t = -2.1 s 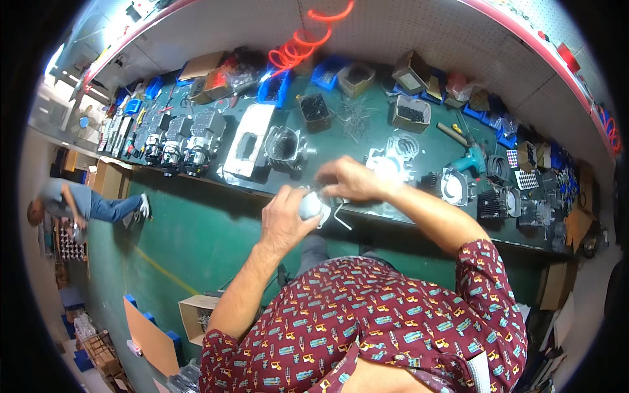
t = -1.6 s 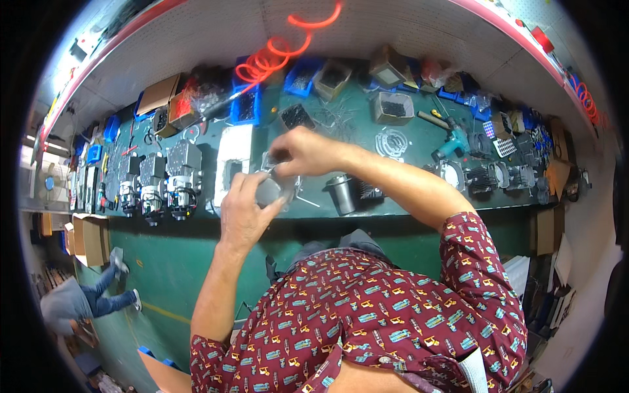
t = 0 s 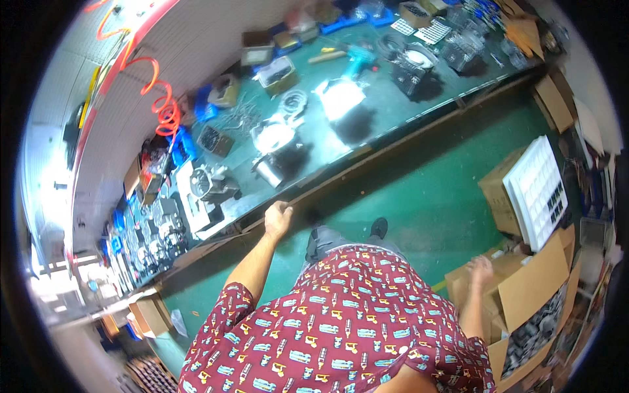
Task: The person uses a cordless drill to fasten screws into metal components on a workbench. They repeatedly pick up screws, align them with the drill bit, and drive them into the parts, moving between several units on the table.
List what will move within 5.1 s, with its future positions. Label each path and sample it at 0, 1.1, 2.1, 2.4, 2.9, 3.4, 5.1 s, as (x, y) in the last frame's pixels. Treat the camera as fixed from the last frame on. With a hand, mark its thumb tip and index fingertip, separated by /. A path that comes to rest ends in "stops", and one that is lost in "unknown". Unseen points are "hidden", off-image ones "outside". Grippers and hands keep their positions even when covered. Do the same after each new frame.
gray metal cylinder with flange: (269, 172) (286, 186) (229, 228) (209, 226) (176, 224) (204, 202) (219, 196)
thin L-shaped metal key: hidden hidden (252, 221) (232, 218) hidden hidden hidden
left hand: (298, 213)/(293, 210) (280, 176)/(271, 177) (242, 234)/(222, 219) (223, 232)/(205, 219) (189, 225)/(173, 222) (217, 205)/(201, 204) (227, 202)/(213, 195)
right hand: (486, 263)/(486, 259) (349, 211)/(348, 205) (229, 211)/(226, 204) (214, 208)/(206, 200) (177, 172)/(182, 167) (200, 176)/(196, 174) (214, 183)/(208, 188)

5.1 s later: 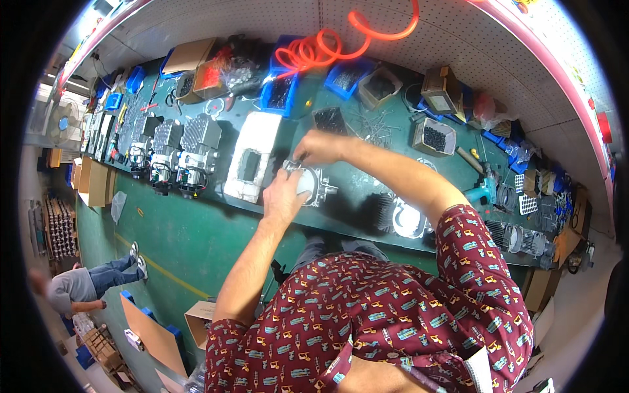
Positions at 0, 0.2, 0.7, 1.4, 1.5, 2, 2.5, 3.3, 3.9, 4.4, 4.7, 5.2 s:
teal cordless drill: (484, 191) (484, 191) (484, 191) (484, 191) (484, 191) (484, 191) (473, 185) (441, 212) (317, 258) (297, 256) (294, 263) (238, 225)
left hand: (307, 195)/(298, 174) (307, 196)/(301, 174) (305, 196)/(301, 177) (290, 171)/(287, 158) (309, 162)/(306, 150) (452, 193)/(456, 174) (459, 198)/(460, 176) (427, 218)/(427, 212) (328, 262)/(321, 262) (310, 260)/(303, 265) (308, 266)/(301, 269) (254, 239)/(250, 233)
right hand: (308, 163)/(295, 159) (306, 163)/(297, 158) (302, 163)/(303, 162) (413, 194)/(409, 197) (446, 221)/(439, 228) (415, 300)/(409, 302) (419, 327)/(414, 327) (448, 155)/(446, 147) (427, 140)/(428, 137) (448, 128)/(444, 127) (397, 171)/(392, 166) (356, 193)/(354, 188)

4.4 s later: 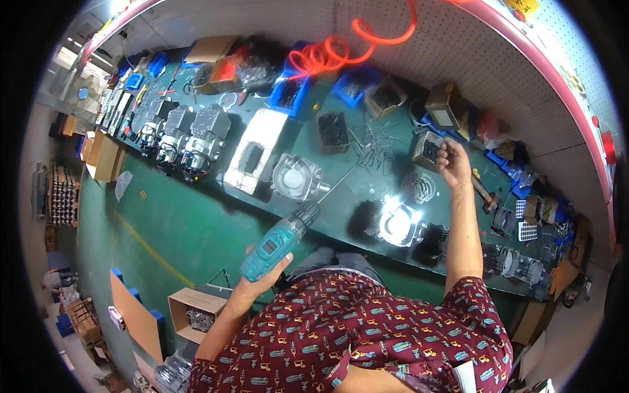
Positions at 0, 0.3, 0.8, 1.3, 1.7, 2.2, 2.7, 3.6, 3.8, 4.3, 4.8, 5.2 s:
teal cordless drill: (275, 247) (270, 253) (223, 208) (205, 189) (199, 179) (202, 170) (214, 166) (231, 148) (266, 132) (280, 131) (258, 120) (209, 157)
left hand: (290, 256)/(282, 260) (286, 261)/(279, 263) (238, 227)/(236, 220) (219, 209)/(221, 201) (209, 203)/(217, 192) (210, 192)/(216, 181) (220, 187)/(226, 176) (232, 169)/(236, 152) (253, 154)/(268, 137) (266, 148)/(277, 136) (253, 152)/(271, 133) (218, 184)/(225, 168)
right hand: (450, 143)/(445, 141) (391, 179)/(387, 173) (346, 195)/(346, 191) (324, 187)/(323, 186) (310, 181)/(310, 187) (307, 183)/(319, 175) (298, 192)/(308, 186) (292, 187)/(303, 175) (296, 190)/(304, 176) (295, 190)/(303, 176) (296, 182)/(301, 176) (324, 176)/(320, 177)

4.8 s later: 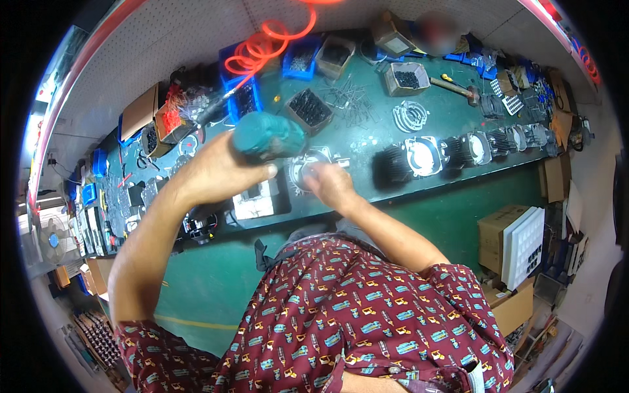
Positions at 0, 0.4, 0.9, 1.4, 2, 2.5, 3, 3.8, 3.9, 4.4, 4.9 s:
teal cordless drill: (266, 137) (227, 210) (227, 220) (217, 228) (235, 273) (260, 253) (263, 242) (282, 215) (276, 220) (253, 252) (252, 253)
left hand: (271, 174)/(273, 145) (247, 229)/(241, 209) (247, 237)/(243, 219) (236, 245)/(234, 230) (259, 278)/(248, 266) (279, 267)/(266, 252) (280, 257)/(267, 243) (293, 241)/(278, 232) (290, 244)/(276, 229) (277, 259)/(267, 249) (277, 259)/(265, 247)
right hand: (311, 177)/(311, 169) (337, 154)/(332, 158) (334, 156)/(325, 150) (331, 168)/(321, 166) (308, 165)/(293, 154) (318, 173)/(289, 169) (317, 174)/(286, 171) (315, 176)/(282, 169) (309, 173)/(283, 161) (316, 145)/(317, 151) (320, 150)/(313, 154)

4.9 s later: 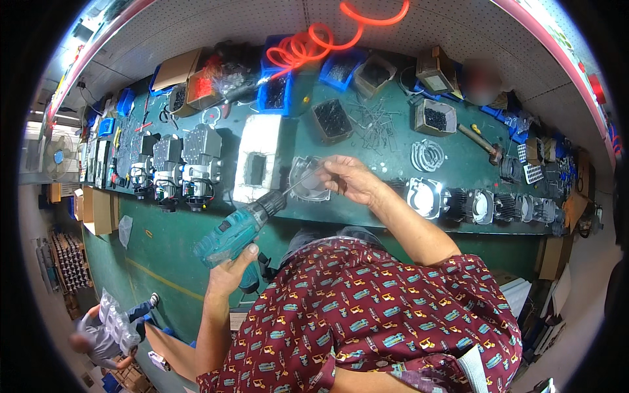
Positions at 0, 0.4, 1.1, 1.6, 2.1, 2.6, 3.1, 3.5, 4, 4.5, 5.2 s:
teal cordless drill: (234, 235) (223, 238) (239, 234) (228, 197) (252, 231) (258, 237) (250, 238) (243, 176) (248, 183) (235, 193) (240, 219)
left hand: (253, 248)/(247, 234) (243, 254)/(239, 240) (253, 245)/(242, 237) (244, 218)/(244, 200) (246, 248)/(242, 227) (243, 247)/(243, 223) (235, 241)/(238, 220) (246, 199)/(248, 185) (248, 207)/(246, 194) (245, 217)/(241, 194) (260, 238)/(257, 220)
right hand: (328, 162)/(321, 164) (326, 171)/(320, 174) (326, 178)/(332, 158) (327, 176)/(328, 161) (328, 176)/(330, 162) (327, 175)/(328, 161) (327, 176)/(328, 162) (326, 177)/(326, 161) (326, 177)/(327, 161) (355, 164)/(348, 156) (353, 160)/(345, 158)

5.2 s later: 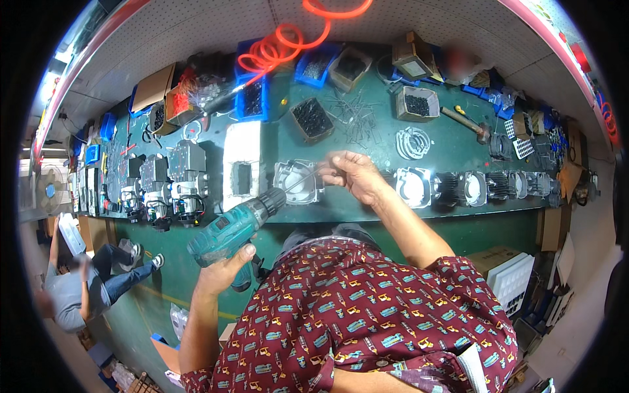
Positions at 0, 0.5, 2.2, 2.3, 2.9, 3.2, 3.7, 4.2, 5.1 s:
teal cordless drill: (230, 233) (231, 232) (289, 206) (288, 206) (286, 209) (286, 211) (284, 207) (262, 211) (202, 234)
left hand: (251, 249)/(247, 232) (253, 248)/(248, 229) (277, 226)/(272, 212) (277, 225)/(271, 212) (275, 230)/(272, 215) (277, 226)/(269, 197) (276, 228)/(271, 209) (265, 235)/(250, 214) (219, 248)/(214, 232)
right hand: (336, 158)/(328, 157) (335, 160)/(328, 157) (308, 175)/(319, 175) (308, 175)/(319, 176) (306, 177)/(314, 174) (305, 176)/(316, 174) (306, 178)/(315, 174) (306, 175)/(317, 175) (313, 146)/(311, 155)

